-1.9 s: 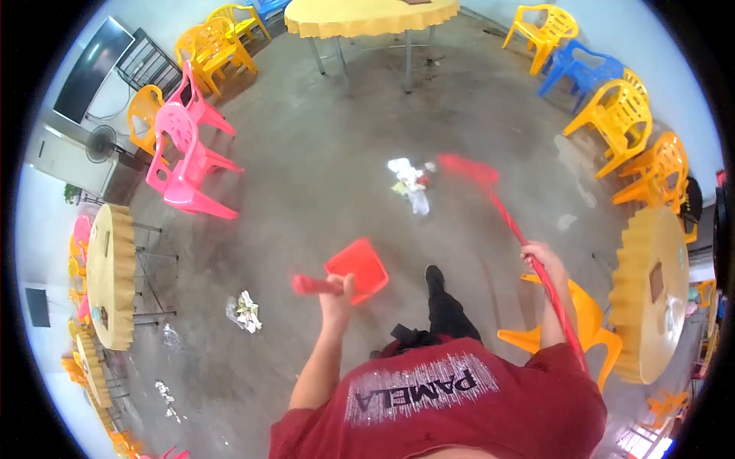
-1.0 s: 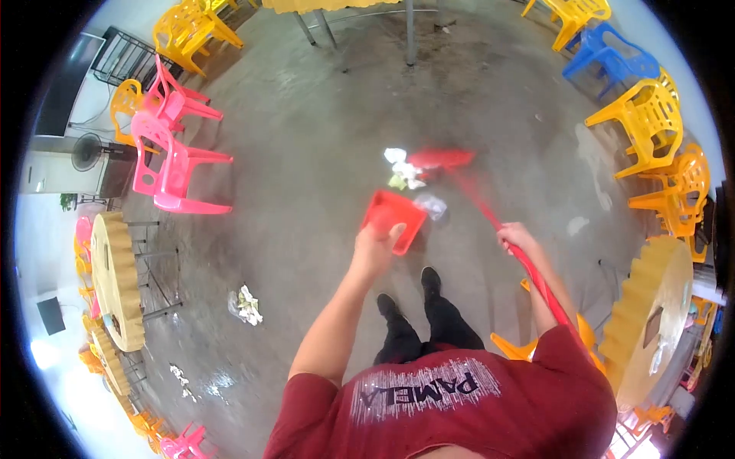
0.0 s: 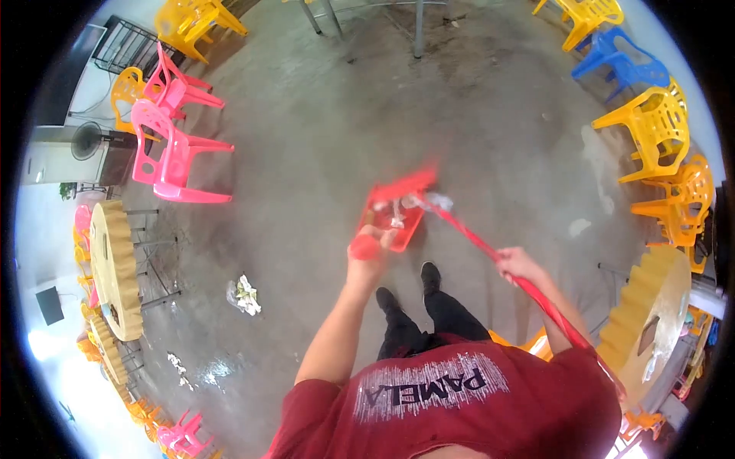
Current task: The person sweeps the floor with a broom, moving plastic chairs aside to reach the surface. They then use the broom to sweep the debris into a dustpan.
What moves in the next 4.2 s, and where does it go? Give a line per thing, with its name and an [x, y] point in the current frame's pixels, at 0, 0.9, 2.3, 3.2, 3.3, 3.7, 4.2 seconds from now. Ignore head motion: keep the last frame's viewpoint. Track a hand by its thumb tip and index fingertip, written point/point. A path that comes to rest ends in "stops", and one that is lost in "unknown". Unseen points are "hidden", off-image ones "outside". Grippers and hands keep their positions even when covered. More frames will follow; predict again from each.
red broom: [473, 238] [480, 284] [450, 280] [423, 270] [419, 234] [422, 267] [432, 288]
red long-handled dustpan: [388, 221] [391, 252] [370, 276] [343, 282] [343, 281] [337, 283] [333, 295]
pile of crumpled tissues and plastic: [397, 209] [395, 231] [379, 250] [362, 260] [360, 260] [357, 262] [353, 270]
left hand: [393, 232]/[385, 239] [374, 284]/[365, 287] [366, 302]/[359, 303] [340, 312]/[333, 318] [338, 317]/[332, 322] [337, 314]/[332, 319] [335, 333]/[329, 336]
right hand: [499, 267]/[491, 259] [503, 327]/[497, 315] [470, 310]/[466, 300] [463, 302]/[456, 282] [451, 261]/[444, 244] [458, 294]/[450, 282] [465, 323]/[457, 311]

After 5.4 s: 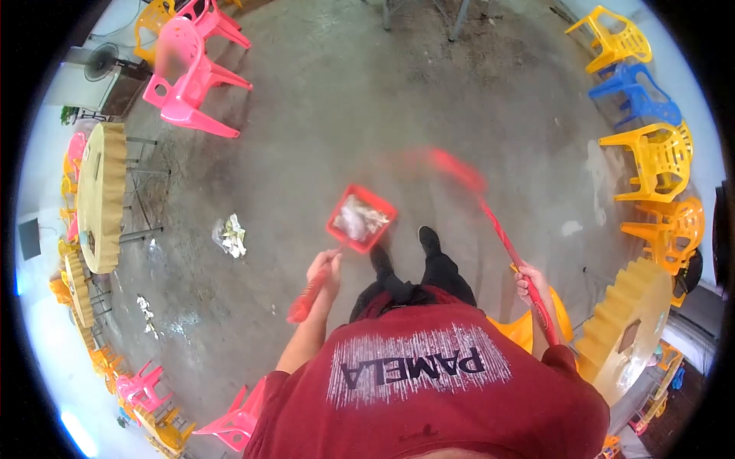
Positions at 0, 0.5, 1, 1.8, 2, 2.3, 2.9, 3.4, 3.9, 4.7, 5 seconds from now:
red broom: [498, 228] [468, 234] [524, 257] [397, 197] [413, 234] [409, 231] [346, 262] [364, 372] [369, 358] [325, 342] [285, 294]
red long-handled dustpan: [359, 220] [377, 218] [392, 249] [352, 293] [351, 284] [351, 285] [382, 409] outside outside outside outside
pile of crumpled tissues and plastic: [361, 218] [387, 210] [399, 249] [347, 305] [342, 292] [340, 293] [381, 452] outside outside outside outside
left hand: [338, 256]/[337, 257] [343, 263]/[341, 261] [358, 303]/[359, 298] [355, 322]/[353, 319] [346, 311]/[343, 309] [349, 327]/[345, 326] outside outside [394, 412]/[405, 416] outside outside
right hand: [520, 267]/[513, 260] [513, 262]/[497, 254] [551, 290]/[548, 287] [431, 205]/[428, 205] [463, 231]/[452, 230] [471, 208]/[455, 210] [381, 221]/[370, 224] [370, 337]/[363, 337] [358, 321]/[359, 326] [319, 290]/[321, 298] [298, 262]/[298, 267]

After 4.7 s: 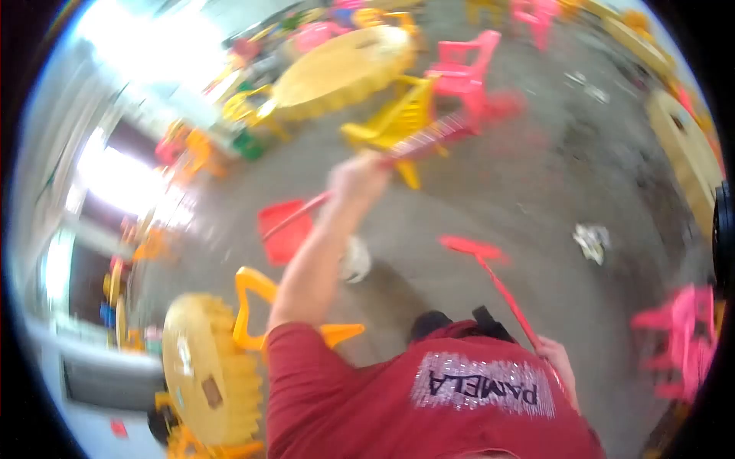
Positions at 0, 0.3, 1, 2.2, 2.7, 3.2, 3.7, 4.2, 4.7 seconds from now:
red broom: [509, 298] [558, 314] [638, 279] [613, 214] [636, 210] [613, 202] [611, 216] [629, 201] [613, 195]
red long-handled dustpan: [286, 229] [459, 221] [596, 176] [610, 160] [612, 149] [611, 151] [604, 148] [596, 148] [596, 147]
pile of crumpled tissues and plastic: [374, 244] [421, 244] hidden hidden hidden hidden hidden hidden hidden
clump of paper and yellowish wrappers: [591, 242] [591, 242] [591, 242] [608, 181] [617, 144] [616, 149] [608, 146] [599, 145] [598, 143]
left hand: [385, 164]/[380, 165] [396, 78]/[388, 98] [582, 151]/[574, 152] [618, 155]/[609, 153] [608, 138]/[601, 139] [609, 142]/[602, 143] [598, 142]/[590, 141] [585, 136]/[578, 138] [584, 133]/[578, 133]
right hand: [540, 351]/[533, 340] [562, 354]/[559, 346] [634, 302]/[633, 299] [611, 226]/[608, 228] [637, 224]/[635, 227] [616, 217]/[612, 220] [612, 230]/[609, 232] [630, 214]/[628, 215] [620, 210]/[616, 216]

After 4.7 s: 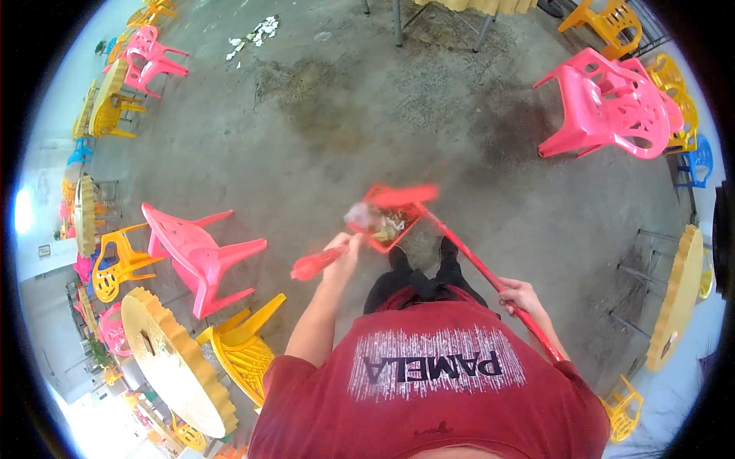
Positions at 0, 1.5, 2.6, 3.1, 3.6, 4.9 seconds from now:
red broom: [469, 254] [462, 247] [405, 361] [405, 400] [418, 374] [444, 219]
red long-handled dustpan: [385, 220] [359, 247] outside outside outside [387, 296]
clump of paper and yellowish wrappers: [384, 223] [357, 250] outside outside [368, 429] [368, 429]
left hand: [358, 236]/[353, 245] [318, 279]/[325, 284] outside [390, 438]/[393, 443] outside/[365, 458] [373, 328]/[377, 330]
right hand: [502, 293]/[496, 280] [516, 283]/[508, 265] [459, 339]/[442, 333] [451, 387]/[436, 378] [465, 368]/[447, 360] [479, 225]/[476, 224]

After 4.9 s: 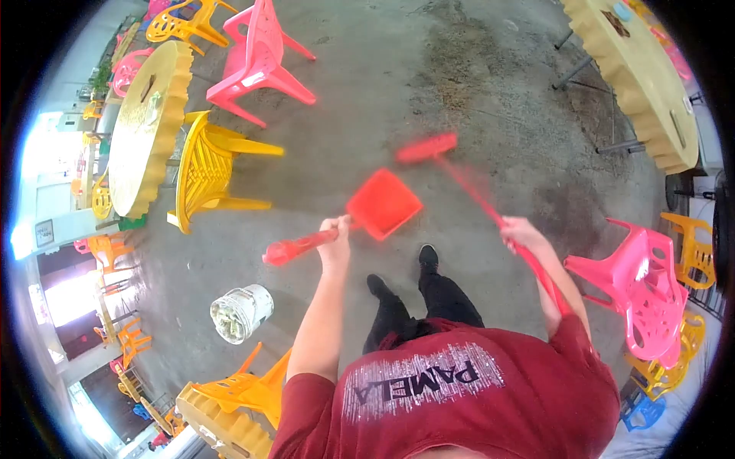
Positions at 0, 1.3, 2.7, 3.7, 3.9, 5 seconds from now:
red broom: [482, 202] [431, 307] [409, 261] [410, 253] [431, 217] [518, 2]
red long-handled dustpan: [382, 205] [354, 248] [208, 363] [182, 356] [185, 334] outside
left hand: [344, 218]/[344, 225] [328, 260]/[326, 265] [147, 429]/[159, 430] [156, 313]/[157, 314] [106, 324]/[109, 334] outside
right hand: [502, 234]/[500, 232] [455, 339]/[450, 325] [452, 287]/[447, 276] [447, 288]/[443, 281] [465, 255]/[461, 253] [529, 25]/[526, 25]

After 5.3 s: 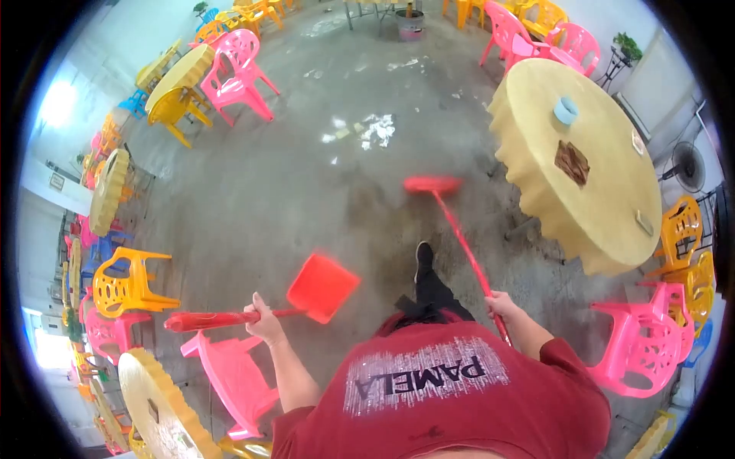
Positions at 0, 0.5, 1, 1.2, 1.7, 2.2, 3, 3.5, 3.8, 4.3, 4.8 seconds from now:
red broom: [465, 246] [494, 216] [496, 192] [490, 198] [454, 148] [415, 118] [306, 61] [347, 53] [339, 49] [346, 53] [345, 63]
red long-handled dustpan: [322, 288] [358, 188] [377, 133] [374, 130] [367, 132] [335, 109] [314, 97] [328, 99] [324, 97] [324, 97] [332, 92]
scattered white paper scraps: [363, 131] [363, 131] [363, 131] [363, 131] [363, 131] [348, 98] [330, 68] [338, 76] [332, 67] [335, 70] [338, 69]
left hand: [254, 295]/[262, 312] [272, 163]/[277, 178] [294, 112]/[296, 125] [291, 110]/[295, 123] [299, 103]/[303, 114] [282, 106]/[287, 113] [298, 110]/[310, 107] [303, 117]/[316, 114] [309, 113]/[321, 109] [315, 111]/[329, 107] [315, 107]/[329, 104]
right hand: [485, 300]/[484, 300] [542, 305]/[544, 313] [519, 256]/[521, 266] [519, 268]/[523, 273] [497, 203]/[503, 210] [515, 144]/[522, 148] [315, 57]/[312, 60] [364, 40]/[359, 47] [356, 31]/[351, 40] [361, 32]/[358, 42] [356, 47]/[352, 59]

